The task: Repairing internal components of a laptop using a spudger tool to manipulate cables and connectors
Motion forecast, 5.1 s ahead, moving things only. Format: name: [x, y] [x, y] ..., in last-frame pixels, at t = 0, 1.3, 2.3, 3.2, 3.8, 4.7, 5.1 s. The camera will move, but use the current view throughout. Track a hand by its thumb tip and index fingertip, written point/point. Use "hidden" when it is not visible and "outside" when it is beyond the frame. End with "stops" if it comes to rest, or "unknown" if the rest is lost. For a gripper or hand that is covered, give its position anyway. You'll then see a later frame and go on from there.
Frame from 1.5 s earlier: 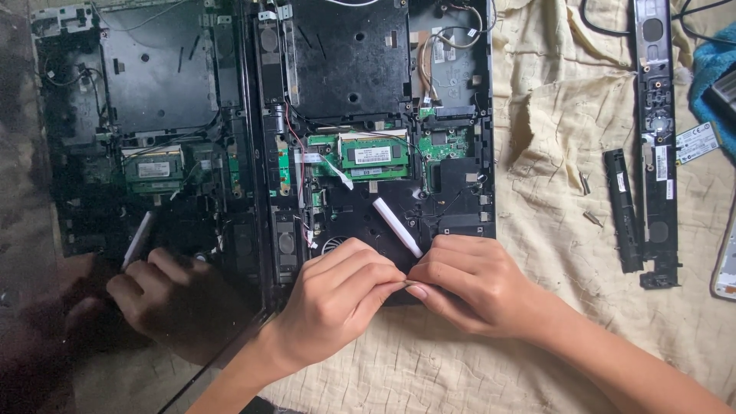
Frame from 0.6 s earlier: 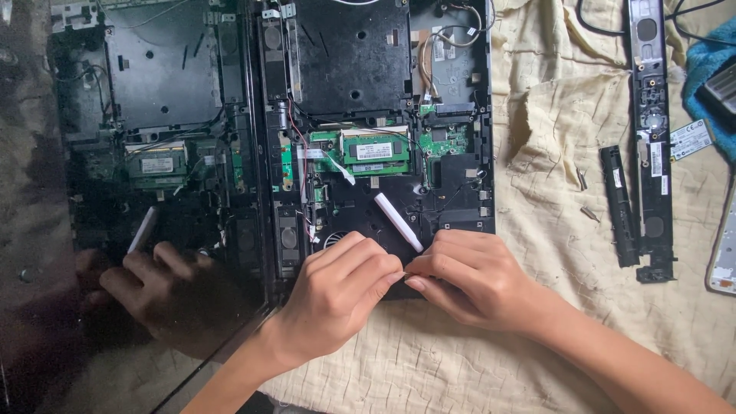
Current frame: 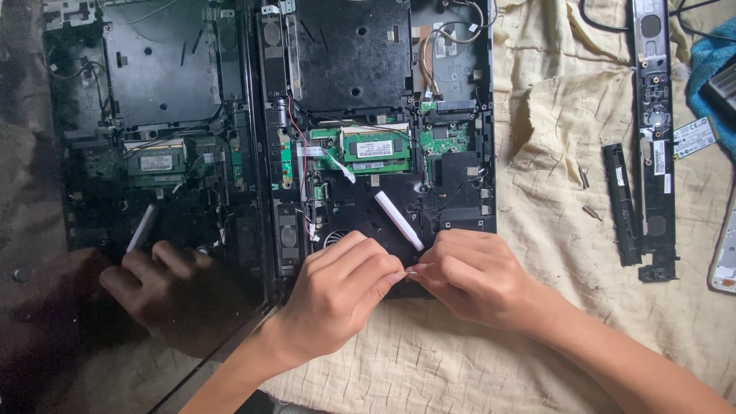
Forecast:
metal screwdriver bit: hidden [410, 276] hidden [413, 293] [359, 218] [348, 221] [338, 230]
left hand: [395, 273]/[396, 277] [400, 279]/[398, 280] [412, 301]/[424, 278] [413, 311]/[410, 282] [362, 238]/[368, 211] [354, 238]/[355, 211] [330, 238]/[355, 219]
right hand: [415, 269]/[434, 281] [414, 274]/[426, 277] [419, 279]/[416, 284] [414, 289]/[414, 279] [405, 286]/[408, 265] [408, 297]/[400, 262] [413, 302]/[398, 261]

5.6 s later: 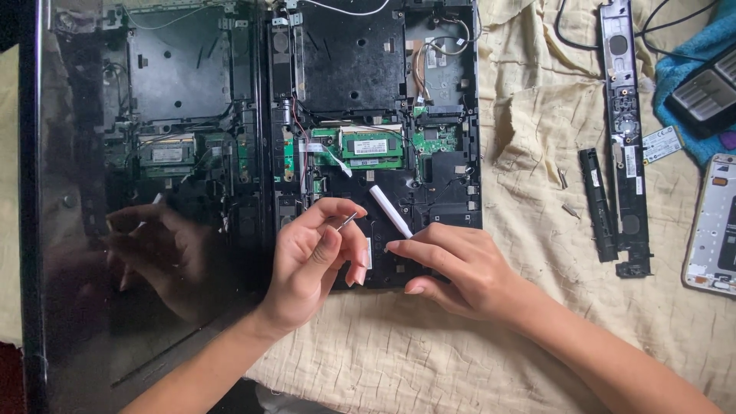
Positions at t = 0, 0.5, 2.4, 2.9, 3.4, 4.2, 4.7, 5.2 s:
white screwdriver handle: [392, 213] [392, 213] [413, 227] stops
metal screwdriver bit: [346, 222] [338, 216] [371, 239] [367, 233] stops
left hand: [334, 231]/[362, 213] [323, 219]/[356, 210] [220, 242]/[213, 229] [364, 241]/[355, 234] [370, 245]/[363, 239] [365, 238]/[361, 238] [366, 239]/[360, 238] [361, 235]/[352, 238]
right hand: [404, 282]/[390, 244] [400, 276]/[390, 243] [409, 249]/[405, 229] [407, 246]/[397, 224] [401, 250]/[392, 231] [408, 248]/[400, 231] stops

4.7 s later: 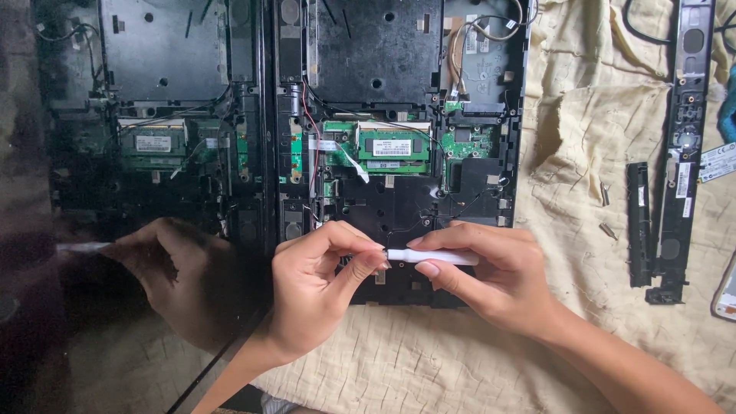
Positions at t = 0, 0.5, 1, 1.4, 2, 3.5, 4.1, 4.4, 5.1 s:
left hand: [382, 262]/[376, 259] [377, 257]/[367, 260] [379, 258]/[372, 259] [377, 256]/[368, 259] [378, 253]/[366, 258] [374, 250]/[364, 255] [392, 261]/[381, 265] [381, 248]/[369, 252] [373, 243]/[370, 249]

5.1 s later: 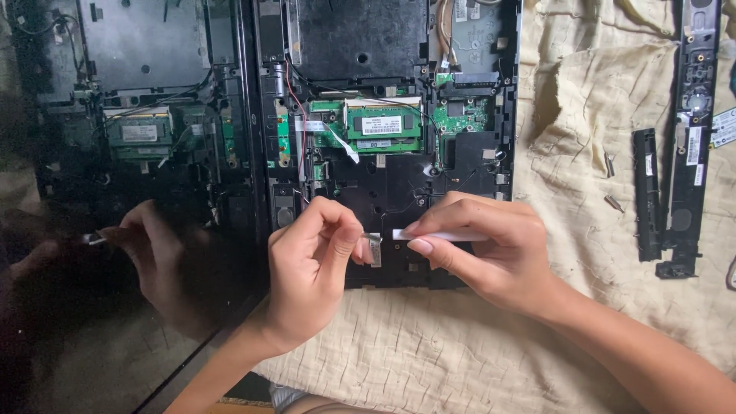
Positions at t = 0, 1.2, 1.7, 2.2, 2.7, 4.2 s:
white screwdriver handle: [438, 235] [443, 236] [421, 260] [360, 237] [365, 260] [349, 304]
metal screwdriver bit: [370, 236] [406, 205] stops
metal screwdriver bit: [608, 166] [608, 166] [608, 166] [607, 164] [563, 155] hidden
left hand: [362, 227]/[360, 234] [375, 242]/[377, 224] [396, 269]/[402, 246] [357, 238]/[365, 239] [355, 256]/[380, 271] [348, 306]/[348, 310]
right hand: [420, 248]/[419, 240] [432, 233]/[426, 218] [407, 274]/[407, 238] [615, 168]/[631, 150] [577, 168]/[581, 162] [457, 265]/[440, 243]

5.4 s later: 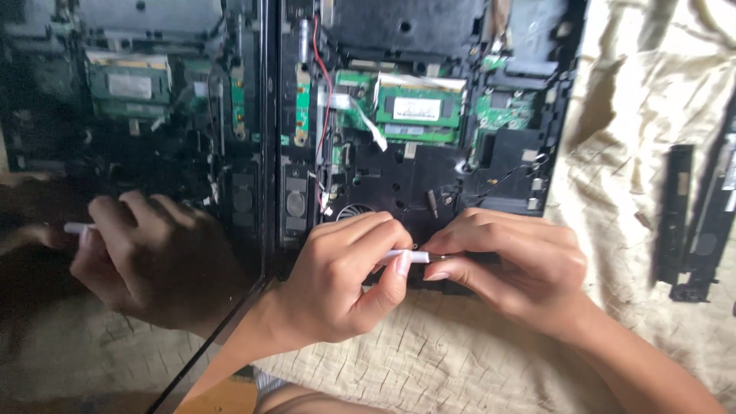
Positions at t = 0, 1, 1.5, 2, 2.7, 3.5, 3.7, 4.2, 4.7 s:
right hand: [431, 271]/[444, 259] [434, 264]/[450, 262] [440, 257]/[453, 260] stops

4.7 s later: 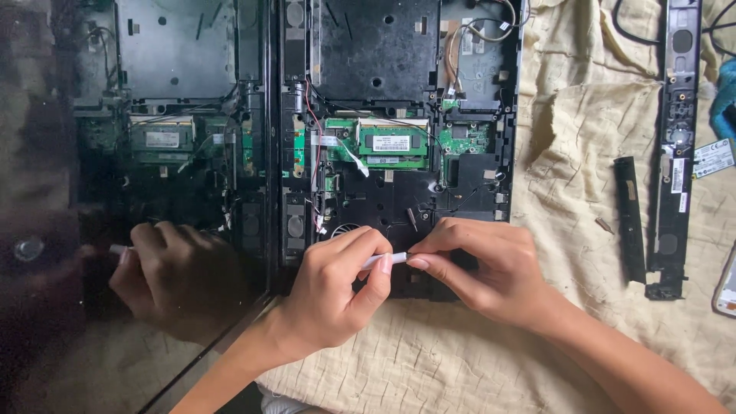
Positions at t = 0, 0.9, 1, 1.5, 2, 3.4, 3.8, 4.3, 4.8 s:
metal screwdriver bit: [411, 256] [411, 257] [411, 257] [412, 257] [412, 257] [414, 255] [413, 256] [410, 262] [408, 276]
right hand: [419, 262]/[421, 262] [422, 267]/[434, 265] [429, 253]/[422, 239] [425, 260]/[419, 251] [424, 265]/[428, 261] [415, 264]/[434, 260] [415, 264]/[429, 262] [410, 268]/[423, 264] [412, 281]/[423, 280]

